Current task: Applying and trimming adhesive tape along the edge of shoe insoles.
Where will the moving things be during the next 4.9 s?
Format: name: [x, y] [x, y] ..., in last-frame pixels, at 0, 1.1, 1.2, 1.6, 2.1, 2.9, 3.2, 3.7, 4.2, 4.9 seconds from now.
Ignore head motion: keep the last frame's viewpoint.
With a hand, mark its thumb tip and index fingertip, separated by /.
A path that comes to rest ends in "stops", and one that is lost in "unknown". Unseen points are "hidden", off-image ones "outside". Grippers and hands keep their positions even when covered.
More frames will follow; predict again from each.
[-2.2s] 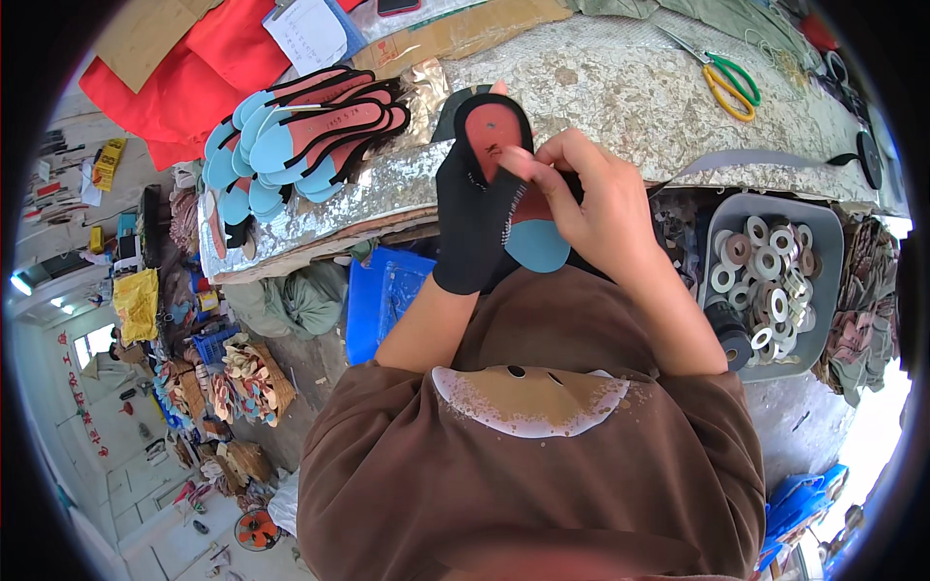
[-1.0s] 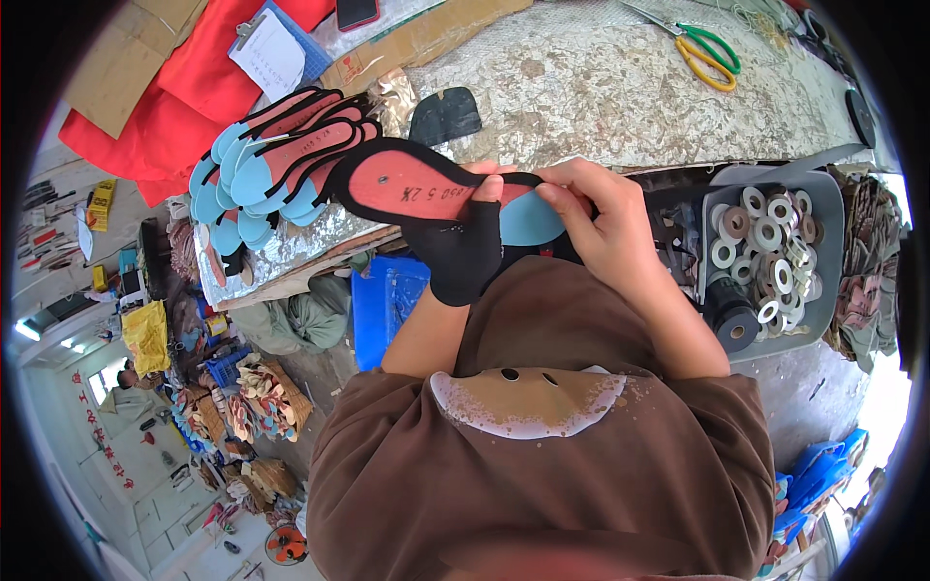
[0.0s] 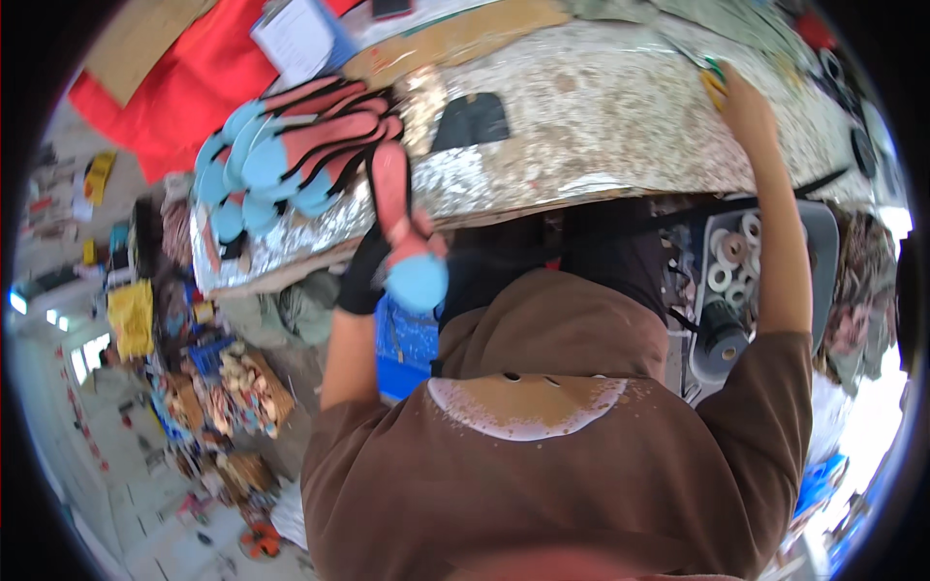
pink insole with blue toe: [401, 225] [458, 235] [431, 194] [486, 169] [531, 170] [554, 183] [566, 154] [282, 113] [286, 121] [286, 121]
scissors with green and yellow handles: [708, 73] [579, 264] [631, 242] [698, 104] stops
long black tape strip: [668, 219] [764, 202] stops
left hand: [400, 224]/[427, 229] [491, 220]/[493, 196] [471, 193]/[470, 180] [502, 171]/[502, 182] [514, 170]/[524, 169] [556, 173]/[568, 188] [578, 147]/[564, 144] [330, 94]/[300, 84] [499, 87]/[479, 54] outside
right hand: [731, 98]/[726, 70] [569, 293]/[568, 248] [613, 252]/[614, 208] [588, 220]/[576, 187] [573, 206]/[589, 233] [597, 183]/[565, 169] [617, 135]/[585, 117] [611, 163]/[602, 165] [671, 128]/[676, 103] [688, 118]/[696, 89]

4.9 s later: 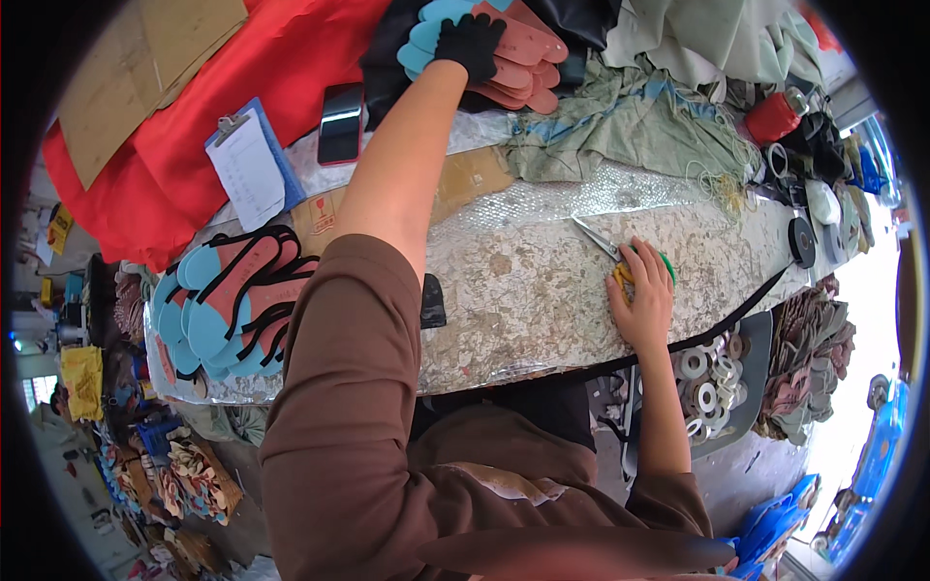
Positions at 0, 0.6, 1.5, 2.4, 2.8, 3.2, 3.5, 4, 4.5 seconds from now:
long black tape strip: [705, 337] [705, 337] [705, 337] [705, 337] [675, 338] [628, 348] [646, 306] [547, 351] [603, 330]
pink insole with blue toe: [487, 39] [464, 229] [455, 295] stops
stack of pink and blue insoles without tape: [497, 58] [497, 58] [482, 54] [483, 162] [485, 233] stops
left hand: [485, 57]/[497, 25] [493, 247]/[508, 189] [426, 350]/[380, 293] [417, 328]/[388, 294] [450, 416]/[441, 407] [453, 396]/[486, 394] [432, 310]/[419, 276] [464, 404]/[459, 395] [500, 403]/[507, 390]
right hand: [616, 279]/[628, 248] [619, 279]/[631, 247] [531, 39]/[545, 50] [547, 121]/[552, 106] [512, 373]/[503, 348] [507, 417]/[494, 422] [699, 395]/[679, 362] [502, 388]/[498, 381] [574, 357]/[566, 344]

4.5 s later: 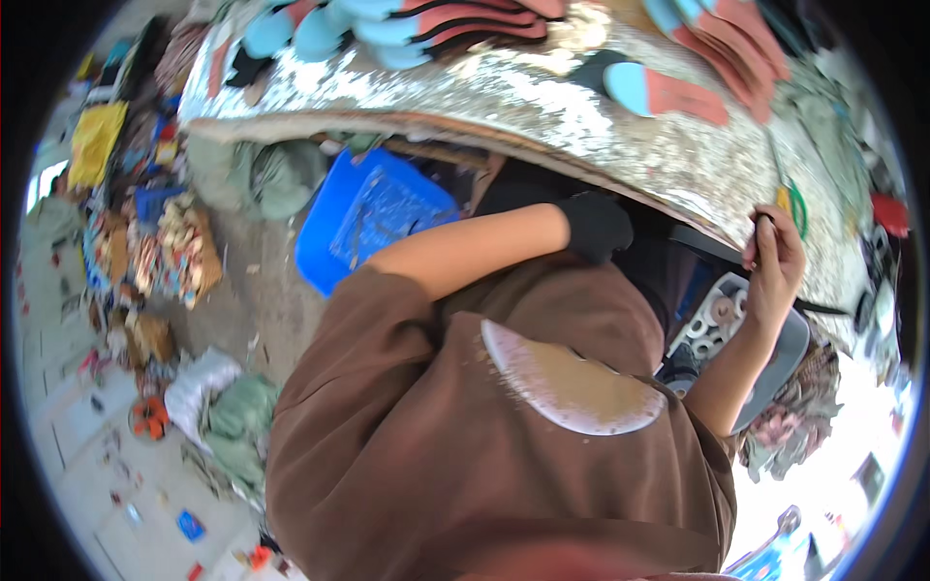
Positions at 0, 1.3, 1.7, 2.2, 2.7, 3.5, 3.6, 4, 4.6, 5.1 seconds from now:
long black tape strip: [705, 244] [685, 215] [700, 219] [690, 221] [689, 230] [692, 225] [695, 229] [693, 196] [749, 253] [745, 263]
pink insole with blue toe: [666, 93] [673, 135] [673, 142] [662, 133] [675, 141] [686, 154] [690, 155] [677, 188] [703, 201] [679, 202]
left hand: [624, 238]/[632, 231] [644, 108]/[649, 79] [639, 117]/[641, 111] [651, 109]/[650, 102] [663, 125]/[669, 123] [695, 164]/[694, 147] [695, 165]/[690, 147] [686, 204]/[657, 183] [731, 161]/[722, 159] [713, 161]/[701, 164]
right hand: [762, 218]/[757, 204] [656, 103]/[650, 93] [691, 122]/[692, 121] [682, 137]/[689, 137] [694, 144]/[707, 146] [715, 173]/[723, 170] [721, 165]/[730, 166] [744, 219]/[742, 233] [720, 179]/[727, 183] [680, 211]/[691, 212]

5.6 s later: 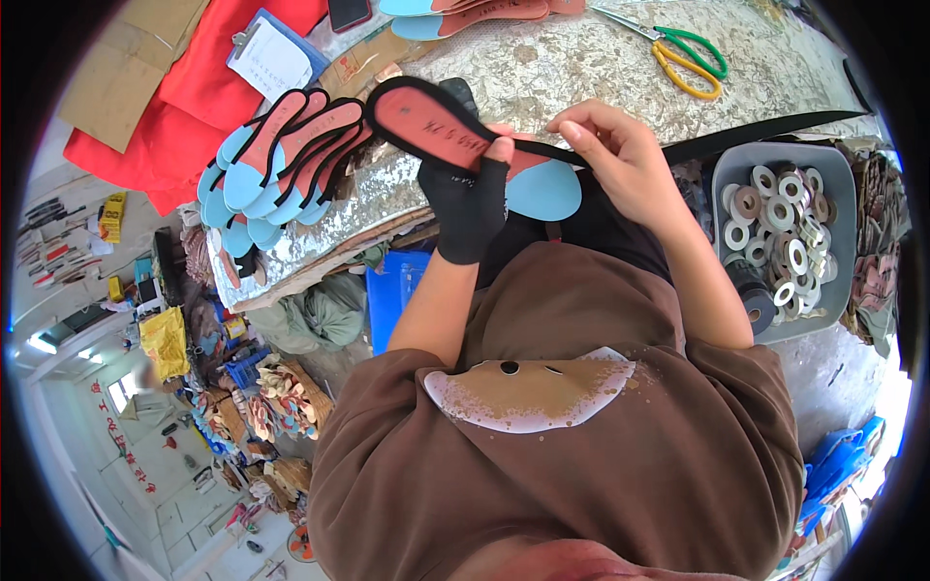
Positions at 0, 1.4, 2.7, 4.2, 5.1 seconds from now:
scissors with green and yellow handles: [673, 51] [676, 61] [654, 67] [671, 37] [671, 37]
long black tape strip: [690, 148] [532, 174] [645, 156] stops
pink insole with blue toe: [477, 150] [394, 175] [440, 184] [281, 137] [281, 137]
pink insole with blue toe: hidden hidden hidden outside [461, 104]
left hand: [504, 139]/[503, 129] [342, 159]/[417, 161] [461, 179]/[464, 187] outside [435, 120]/[423, 98]
right hand: [560, 133]/[552, 129] [700, 85]/[687, 45] [662, 89]/[660, 45] [678, 70]/[693, 36] [540, 156]/[546, 144]

